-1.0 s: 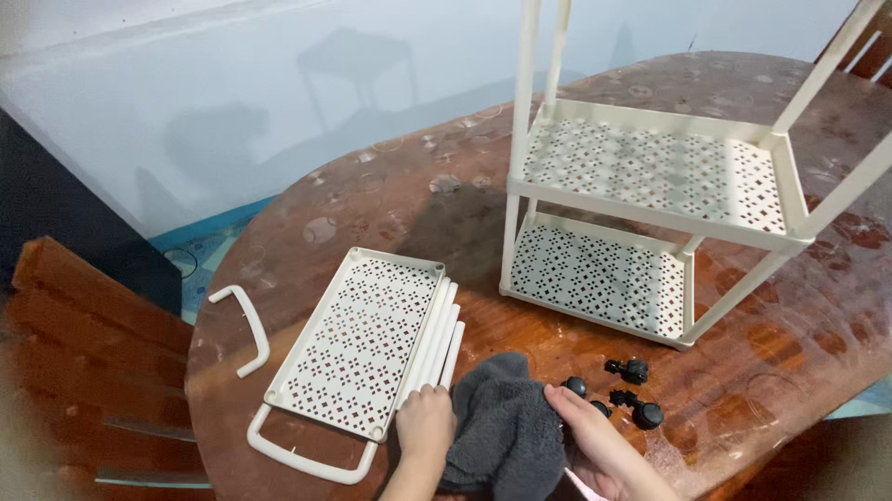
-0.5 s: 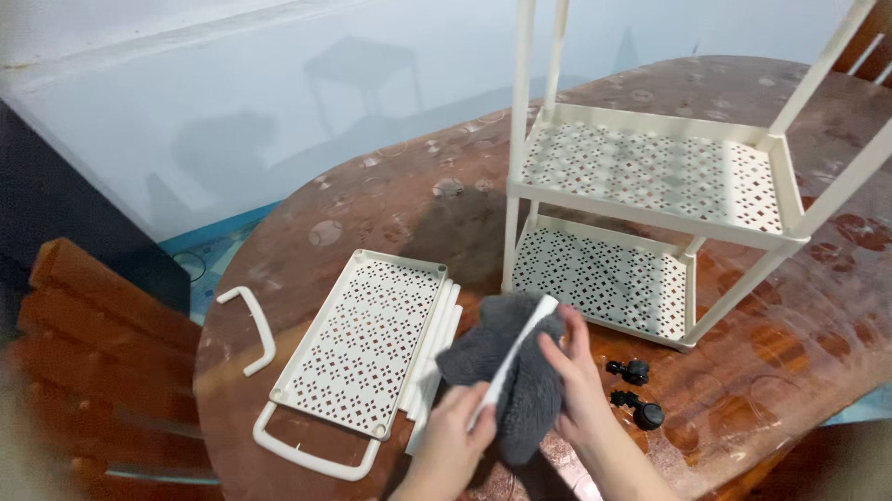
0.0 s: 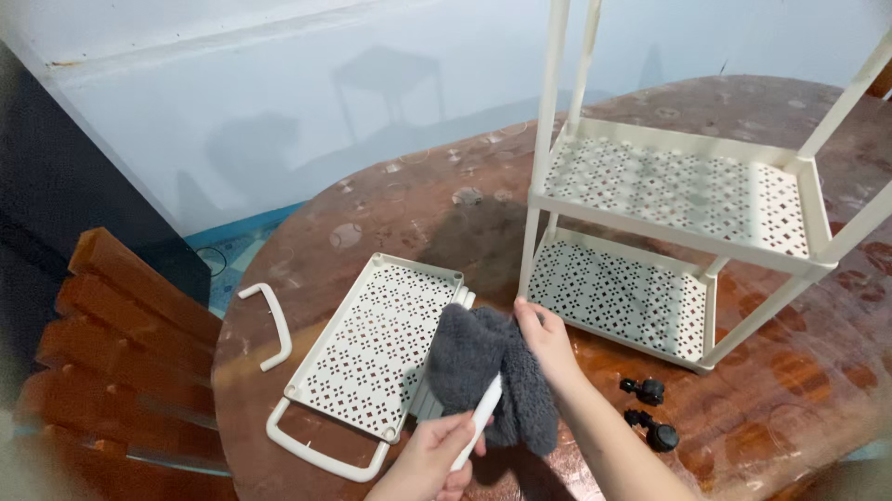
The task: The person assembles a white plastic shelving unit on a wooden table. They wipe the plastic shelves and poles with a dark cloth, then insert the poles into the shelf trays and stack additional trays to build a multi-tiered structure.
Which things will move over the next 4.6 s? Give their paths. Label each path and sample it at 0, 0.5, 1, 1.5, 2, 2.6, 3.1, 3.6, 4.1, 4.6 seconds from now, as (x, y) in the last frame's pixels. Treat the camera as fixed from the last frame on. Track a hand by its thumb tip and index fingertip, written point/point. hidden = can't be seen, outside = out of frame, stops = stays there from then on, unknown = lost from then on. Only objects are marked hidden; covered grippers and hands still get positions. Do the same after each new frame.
dark gray cloth: (488, 373) (515, 346) (497, 417) (505, 418) (519, 418) hidden hidden hidden hidden hidden
white plastic pole: (491, 395) (512, 371) (527, 321) (513, 251) (526, 301) (643, 144) hidden outside outside outside
left hand: (474, 426)/(486, 437) (448, 424)/(460, 441) (504, 310)/(495, 312) (548, 250)/(547, 274) (548, 304)/(541, 307) (644, 170)/(641, 199) outside outside outside outside
right hand: (522, 302)/(512, 325) (568, 297)/(541, 308) (507, 342)/(504, 334) (547, 345)/(525, 333) (539, 337)/(525, 343) (627, 252)/(644, 193) unknown

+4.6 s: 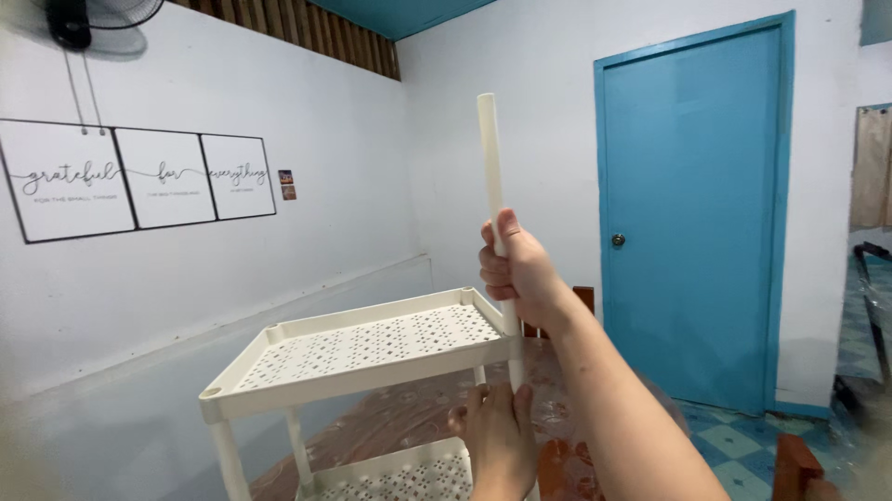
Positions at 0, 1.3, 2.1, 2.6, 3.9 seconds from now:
left hand: (525, 387)/(522, 403) (529, 379)/(526, 396) (521, 389)/(524, 411) (520, 388)/(519, 409) outside
right hand: (512, 205)/(493, 246) (527, 206)/(503, 251) (457, 208)/(473, 230) (473, 221)/(488, 232) outside

